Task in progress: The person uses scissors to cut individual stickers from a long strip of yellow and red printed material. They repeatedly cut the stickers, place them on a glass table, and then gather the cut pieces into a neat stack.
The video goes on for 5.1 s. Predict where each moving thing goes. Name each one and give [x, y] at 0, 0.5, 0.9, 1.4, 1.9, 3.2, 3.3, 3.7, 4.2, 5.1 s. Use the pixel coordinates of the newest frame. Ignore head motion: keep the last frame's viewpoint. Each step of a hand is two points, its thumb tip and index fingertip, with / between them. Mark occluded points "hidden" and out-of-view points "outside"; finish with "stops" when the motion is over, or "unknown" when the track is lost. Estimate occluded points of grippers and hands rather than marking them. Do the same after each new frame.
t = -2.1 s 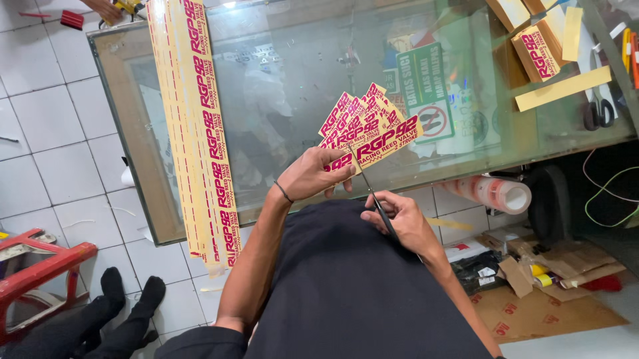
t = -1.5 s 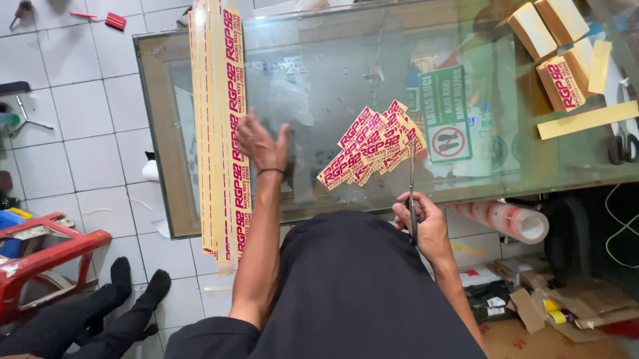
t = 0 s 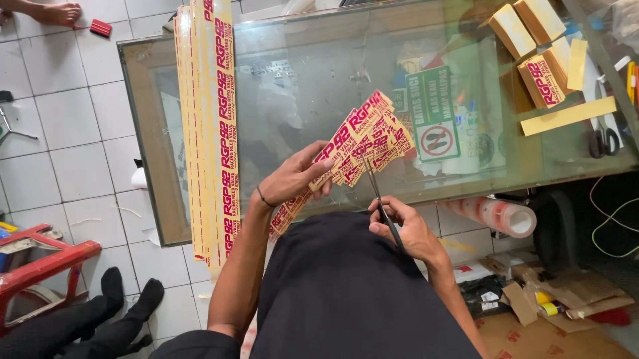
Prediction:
black-handled scissors: [381, 204] [384, 208] [380, 207] [379, 206] [378, 204] [375, 208] [374, 209] [373, 208] [385, 192] [447, 174]
yellow and red sticker strip: [329, 160] [345, 166] [350, 167] [351, 167] [345, 168] [342, 170] [342, 171] [340, 170] [327, 172] [350, 170]
left hand: [334, 164]/[345, 152] [355, 167]/[361, 161] [359, 173]/[361, 182] [359, 173]/[362, 181] [357, 174]/[360, 182] [357, 177]/[354, 192] [357, 176]/[352, 193] [353, 177]/[350, 192] [345, 177]/[343, 189] [354, 178]/[352, 192]
right hand: [370, 226]/[368, 208] [374, 226]/[373, 207] [368, 224]/[371, 210] [369, 223]/[370, 210] [366, 220]/[369, 213] [366, 226]/[366, 211] [366, 224]/[366, 211] [361, 224]/[363, 216] [375, 207]/[385, 195] [415, 180]/[431, 170]

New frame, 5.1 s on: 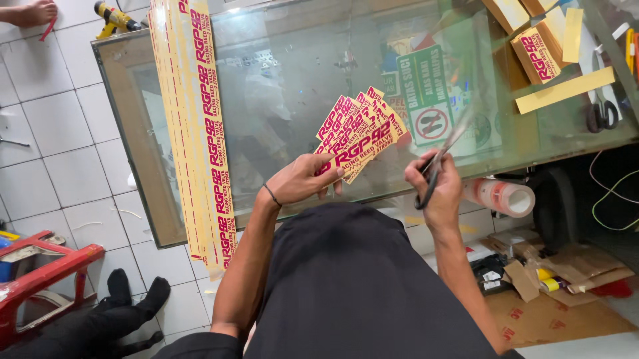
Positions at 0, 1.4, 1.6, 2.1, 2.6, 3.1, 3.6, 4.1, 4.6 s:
black-handled scissors: [439, 160] [369, 202] [374, 199] [443, 159] [368, 202] [368, 201] [374, 193] [398, 177] [398, 175]
yellow and red sticker strip: hidden hidden hidden hidden hidden hidden hidden [213, 144] [213, 131]
left hand: [343, 171]/[342, 185] [353, 169]/[352, 189] [351, 174]/[354, 187] [339, 178]/[339, 188] [352, 171]/[351, 189] [349, 171]/[350, 189] [351, 165]/[350, 179] [231, 127]/[197, 118] [222, 134]/[205, 123]
right hand: [407, 168]/[424, 157] [358, 217]/[360, 208] [357, 214]/[361, 198] [416, 163]/[427, 157] [361, 221]/[360, 205] [359, 218]/[360, 206] [360, 206]/[363, 197] [383, 188]/[383, 189] [380, 187]/[382, 186]

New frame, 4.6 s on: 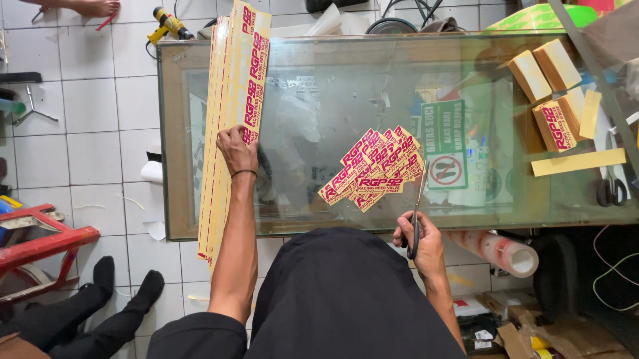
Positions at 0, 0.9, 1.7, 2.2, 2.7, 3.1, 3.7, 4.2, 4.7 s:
black-handled scissors: [417, 209] [413, 201] [422, 189] [425, 211] [404, 229] [409, 221] [405, 224] [405, 224] [416, 209]
yellow and red sticker strip: [248, 138] [245, 152] [368, 214] [362, 187] [360, 181] [378, 183] [381, 189] [381, 190] [371, 194]
left hand: [255, 142]/[242, 129] [256, 158]/[256, 150] [385, 209]/[387, 215] [370, 188]/[367, 199] [370, 178]/[371, 192] [387, 186]/[386, 190] [395, 194]/[392, 210] [393, 195]/[391, 207] [392, 201]/[394, 203]
right hand: [399, 218]/[400, 217] [396, 210]/[397, 207] [390, 200]/[406, 188] [411, 227]/[408, 211] [391, 249]/[388, 227] [399, 238]/[396, 219] [398, 240]/[397, 225] [396, 238]/[396, 226] [399, 226]/[402, 208]

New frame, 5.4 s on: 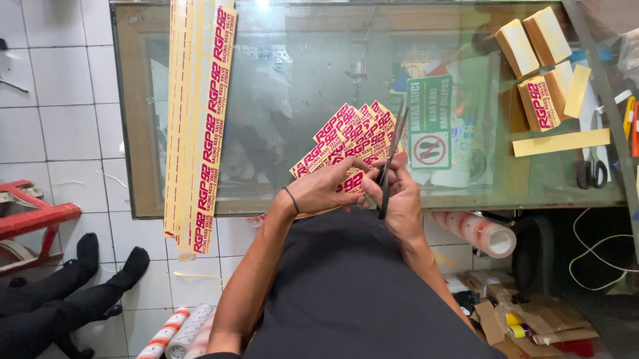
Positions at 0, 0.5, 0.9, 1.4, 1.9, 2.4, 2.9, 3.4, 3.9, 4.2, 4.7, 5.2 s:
black-handled scissors: [388, 167] [386, 212] [371, 209] [369, 207] [426, 154] [373, 214] [373, 210] [370, 209] [388, 171] [432, 170] [372, 210] [372, 208]
yellow and red sticker strip: [344, 186] [334, 162] [340, 168] [338, 168] [347, 178] [345, 169] [346, 170] [341, 174] [346, 183] [339, 170] [350, 167] [349, 167]
left hand: [359, 199]/[368, 176] [348, 168]/[344, 179] [354, 171]/[353, 184] [354, 173]/[352, 185] [350, 190]/[353, 193] [354, 177]/[353, 192] [354, 184]/[355, 198] [353, 185]/[351, 198] [359, 198]/[366, 179] [343, 179]/[344, 189] [356, 177]/[354, 194] [354, 175]/[353, 190]
right hand: [360, 181]/[373, 163] [372, 234]/[374, 211] [359, 222]/[360, 207] [358, 219]/[360, 210] [394, 160]/[408, 147] [362, 235]/[364, 213] [365, 229]/[365, 212] [361, 228]/[363, 216] [364, 180]/[376, 161] [404, 185]/[411, 173] [364, 230]/[364, 212] [364, 224]/[365, 214]

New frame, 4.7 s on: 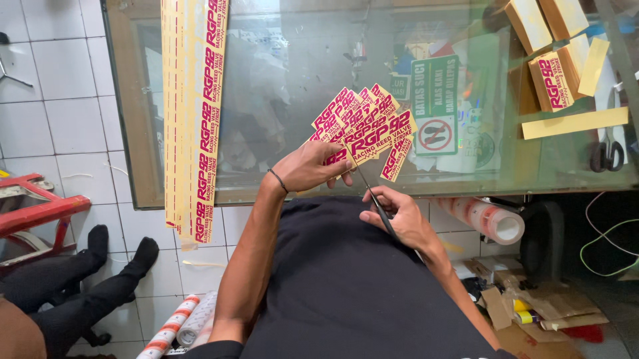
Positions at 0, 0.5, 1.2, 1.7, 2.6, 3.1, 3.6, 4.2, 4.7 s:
black-handled scissors: [372, 196] [373, 194] [412, 158] [399, 158] [407, 160] [404, 161] [377, 134] [396, 159] [373, 196]
yellow and red sticker strip: hidden hidden [207, 121] [213, 113] [198, 114] [247, 123] [296, 166] [315, 149] [336, 156]
yellow and red sticker strip: hidden hidden hidden hidden [205, 115] [253, 134] stops
left hand: [355, 162]/[353, 180] [353, 160]/[352, 176] [273, 117]/[240, 97] [221, 127]/[206, 121] [203, 120]/[197, 115] [248, 129]/[248, 121] [292, 178]/[307, 168] [332, 151]/[332, 158] [353, 160]/[351, 173]
right hand: [364, 217]/[364, 199] [365, 211]/[366, 201] [391, 168]/[407, 160] [377, 163]/[389, 151] [388, 168]/[399, 156] [385, 169]/[396, 155] [352, 150]/[359, 135] [371, 176]/[377, 161] [364, 211]/[363, 198]

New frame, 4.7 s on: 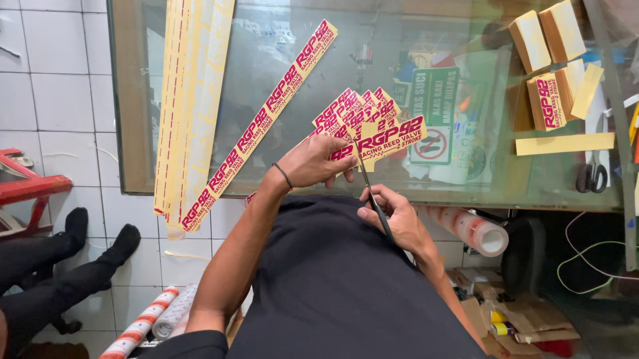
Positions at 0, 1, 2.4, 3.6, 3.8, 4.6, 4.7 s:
black-handled scissors: [371, 197] [375, 195] [372, 204] [437, 169] [395, 206] [371, 201] [371, 200]
left hand: [356, 160]/[352, 173] [356, 161]/[357, 173] [351, 170]/[353, 187] [344, 172]/[344, 181] [347, 162]/[344, 175] [352, 165]/[350, 179] [352, 163]/[351, 178]
right hand: [361, 212]/[361, 199] [359, 209]/[364, 199] [364, 222]/[364, 208] [409, 178]/[420, 166] [377, 225]/[382, 202] [361, 215]/[363, 204] [362, 215]/[364, 205]

